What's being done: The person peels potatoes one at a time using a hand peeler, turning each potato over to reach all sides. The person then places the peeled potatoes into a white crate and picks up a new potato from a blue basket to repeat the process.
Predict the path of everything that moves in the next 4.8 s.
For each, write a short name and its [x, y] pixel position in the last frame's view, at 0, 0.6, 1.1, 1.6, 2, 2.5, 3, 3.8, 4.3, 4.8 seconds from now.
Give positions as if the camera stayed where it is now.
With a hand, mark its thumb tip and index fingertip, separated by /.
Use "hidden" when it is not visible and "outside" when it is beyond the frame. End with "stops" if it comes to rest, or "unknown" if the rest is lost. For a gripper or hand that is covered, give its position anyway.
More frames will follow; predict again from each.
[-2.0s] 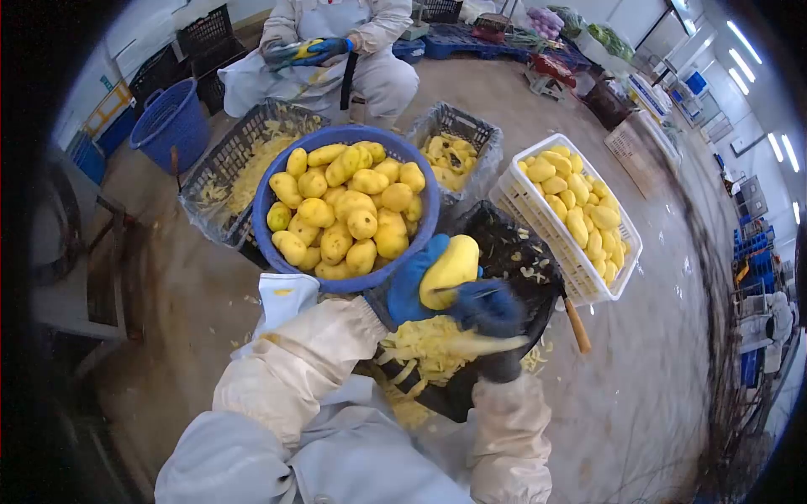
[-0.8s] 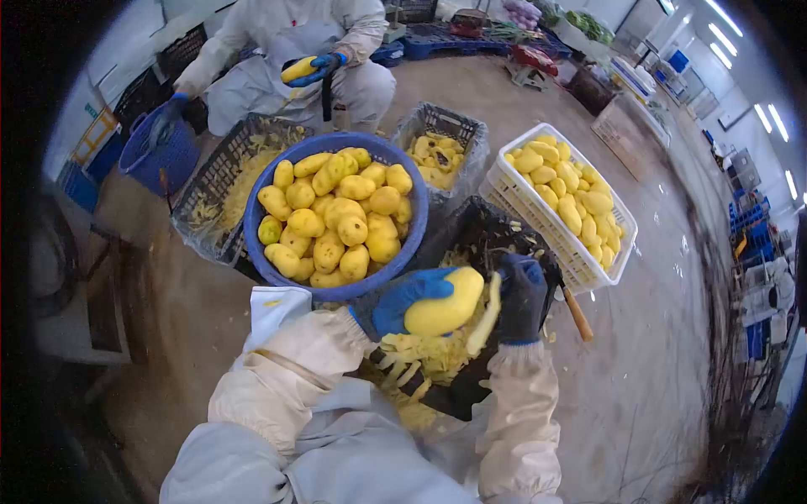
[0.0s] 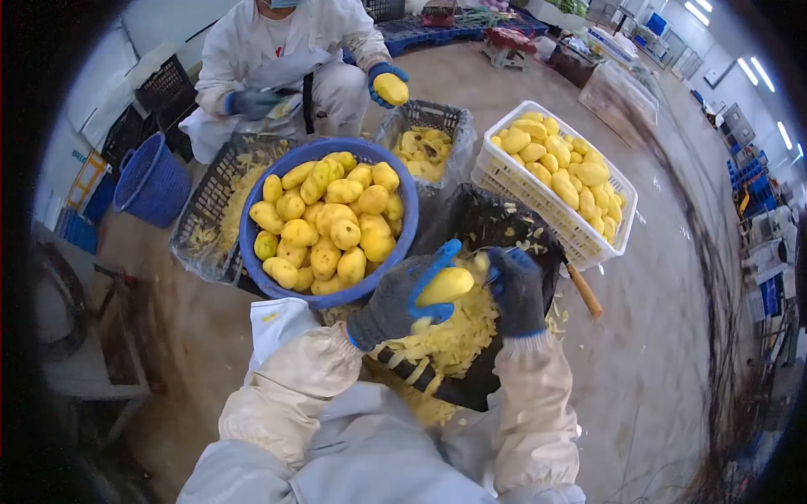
metal hand peeler: [484, 262] [524, 251] [499, 255] [474, 276] [458, 281] [476, 265] [495, 251] [419, 310] [418, 310] [516, 254]
long yellow potato: [443, 287] [443, 280] [447, 308] [432, 273] [438, 289] [432, 277] [442, 306] [415, 267] [422, 268] [423, 272]
left hand: [450, 310]/[452, 245] [449, 293]/[451, 250] [446, 273]/[469, 276] [419, 245]/[444, 242] [438, 262]/[446, 243] [427, 256]/[446, 252] [448, 281]/[470, 281] [440, 294]/[436, 254] [422, 268]/[434, 253] [408, 244]/[441, 254]
right hand: [495, 254]/[492, 256] [522, 246]/[521, 246] [509, 250]/[504, 253] [495, 263]/[492, 264] [473, 270]/[473, 269] [497, 256]/[489, 259] [506, 245]/[502, 249] [438, 295]/[439, 292] [437, 297]/[436, 295] [532, 246]/[526, 245]

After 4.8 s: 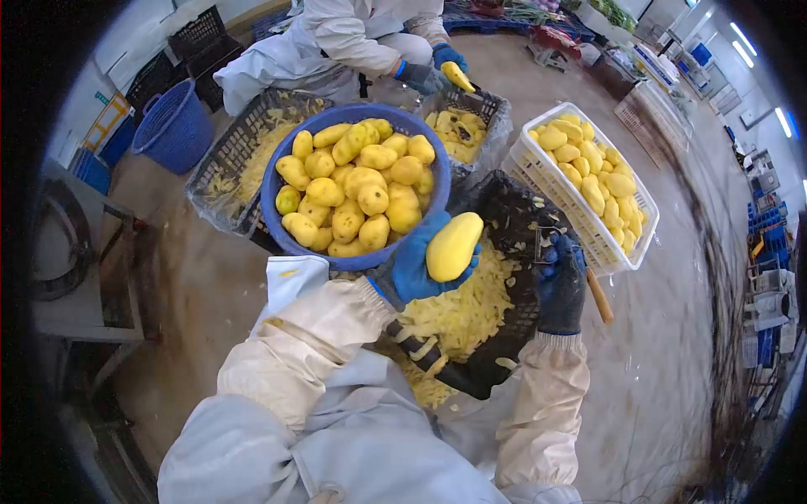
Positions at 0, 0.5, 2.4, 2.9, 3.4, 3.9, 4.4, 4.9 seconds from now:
metal hand peeler: [547, 246] [525, 253] hidden hidden hidden [530, 246] [533, 223] [520, 232]
oval yellow potato: [325, 192] [325, 192] [325, 192] [325, 192] [330, 195] [334, 176] [442, 266] [425, 239]
left hand: [444, 217]/[474, 232] [441, 212]/[474, 227] [546, 193]/[545, 200] [348, 159]/[343, 159] [327, 204]/[334, 178] [339, 155]/[352, 151] [438, 228]/[471, 242] [424, 222]/[452, 220]
right hand: [564, 240]/[559, 239] [544, 249]/[539, 249] [611, 303]/[615, 288] [606, 283]/[596, 273] [604, 260]/[597, 251] [545, 245]/[544, 238] [525, 227]/[520, 224] [519, 229]/[516, 230]

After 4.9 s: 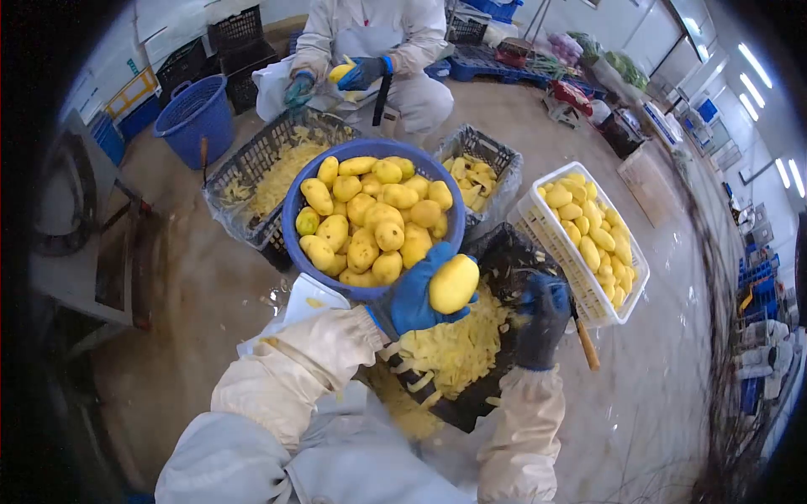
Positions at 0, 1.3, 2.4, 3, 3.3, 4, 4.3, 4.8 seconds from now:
metal hand peeler: [530, 285] [536, 279] [459, 292] [493, 286] [508, 283] [514, 288] [524, 284] [537, 280]
oval yellow potato: [453, 283] [462, 271] [458, 268] [473, 285] [468, 286] [474, 289] [478, 292] [482, 287]
left hand: [452, 268]/[474, 268] [458, 249]/[474, 254] [457, 258]/[473, 261] [472, 258]/[496, 268] [469, 263]/[488, 272] [478, 318]/[486, 274] [469, 309]/[489, 255] [483, 312]/[491, 257]
right hand: [530, 282]/[527, 283] [545, 279]/[541, 278] [471, 294]/[472, 291] [509, 286]/[506, 284] [518, 282]/[518, 278] [534, 282]/[525, 283] [543, 280]/[537, 284] [548, 281]/[541, 282]

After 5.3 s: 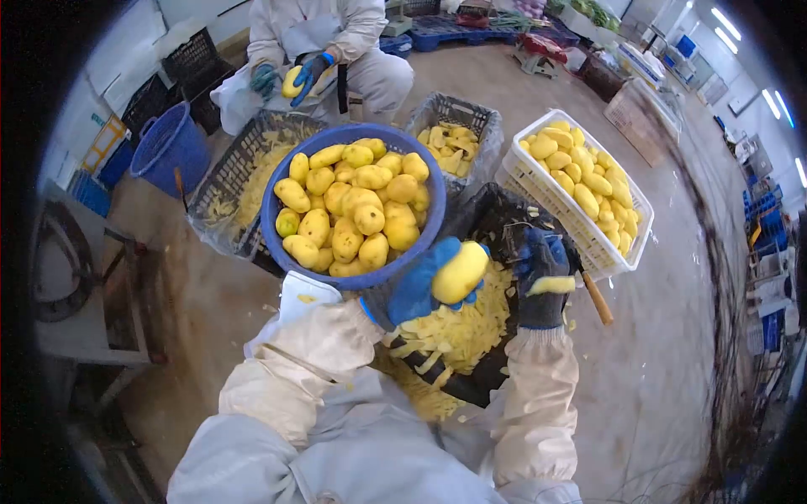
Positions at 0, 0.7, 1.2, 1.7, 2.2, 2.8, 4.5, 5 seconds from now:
metal hand peeler: [517, 237] [437, 273] [483, 247] [472, 251] [492, 244] [439, 258] [566, 266] [565, 274]
oval yellow potato: [459, 272] [437, 247] [437, 248] [437, 251] [439, 252] [433, 251] [488, 286] [490, 278]
left hand: [455, 245]/[484, 258] [419, 220]/[455, 229] [417, 225]/[440, 225] [433, 234]/[452, 233] [425, 225]/[453, 233] [419, 222]/[440, 230] [490, 260]/[510, 271] [478, 246]/[510, 267]
right hand: [524, 239]/[532, 237] [454, 267]/[456, 265] [503, 243]/[501, 245] [493, 246]/[490, 246] [509, 245]/[507, 241] [460, 259]/[464, 253] [571, 263]/[568, 263] [585, 273]/[580, 274]

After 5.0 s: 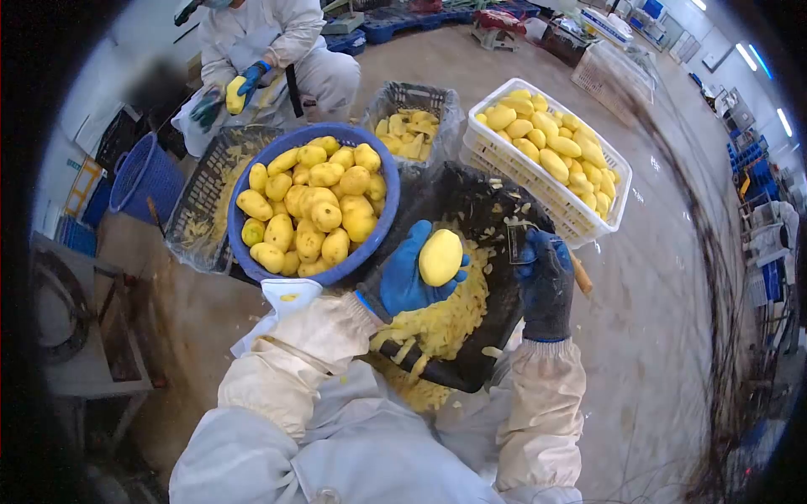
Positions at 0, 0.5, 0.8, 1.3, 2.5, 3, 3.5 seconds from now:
metal hand peeler: [520, 242] [549, 239] [571, 238] [527, 228] [457, 214] [344, 278] [442, 207]
oval yellow potato: [440, 257] [484, 268] [601, 198] hidden hidden hidden hidden
large kidney-shaped potato: [319, 202] [319, 202] [319, 202] [319, 202] [313, 198] [360, 232] [361, 236]
left hand: [423, 225]/[460, 243] [488, 255]/[492, 258] [584, 186]/[593, 195] [431, 205]/[439, 195] [309, 196]/[306, 173] [356, 251]/[354, 214] [340, 225]/[383, 213]
right hand: [541, 238]/[537, 239] [569, 247]/[567, 234] [583, 242]/[584, 230] [546, 231]/[543, 217] [475, 210]/[469, 203] [352, 272]/[356, 266] [440, 216]/[443, 208]

